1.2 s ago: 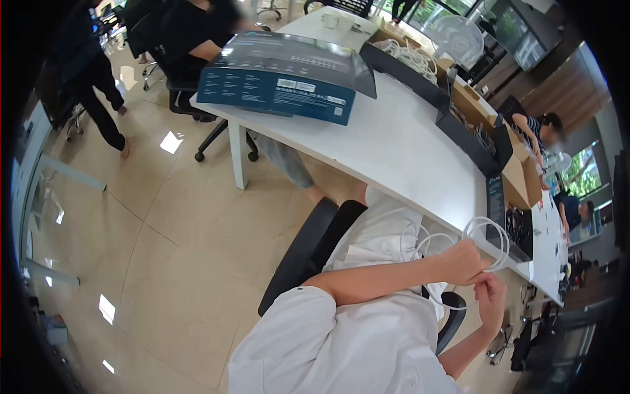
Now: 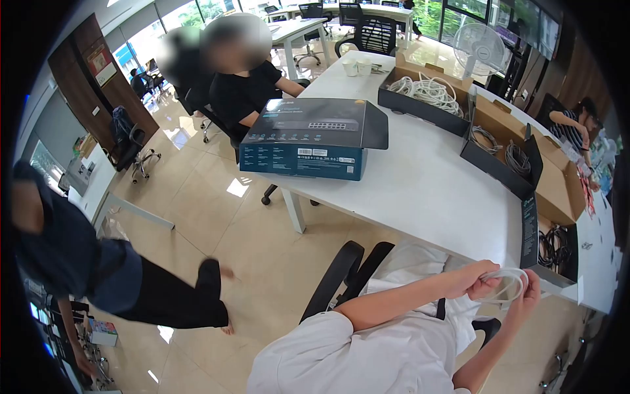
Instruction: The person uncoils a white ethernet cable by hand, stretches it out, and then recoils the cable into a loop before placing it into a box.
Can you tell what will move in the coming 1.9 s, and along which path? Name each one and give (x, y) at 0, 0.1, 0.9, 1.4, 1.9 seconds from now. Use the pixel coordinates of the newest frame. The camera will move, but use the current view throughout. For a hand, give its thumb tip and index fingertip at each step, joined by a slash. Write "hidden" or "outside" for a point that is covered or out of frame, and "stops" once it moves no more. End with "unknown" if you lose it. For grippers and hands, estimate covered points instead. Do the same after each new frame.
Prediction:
white ethernet cable: (504, 286) (504, 282) (520, 264) (521, 263) (527, 272)
left hand: (499, 263)/(483, 282) (495, 256)/(482, 277) (515, 239)/(513, 258) (510, 241)/(511, 258) (518, 250)/(520, 265)
right hand: (524, 278)/(525, 273) (521, 277)/(521, 270) (528, 270)/(521, 262) (542, 269)/(529, 263) (552, 281)/(541, 286)

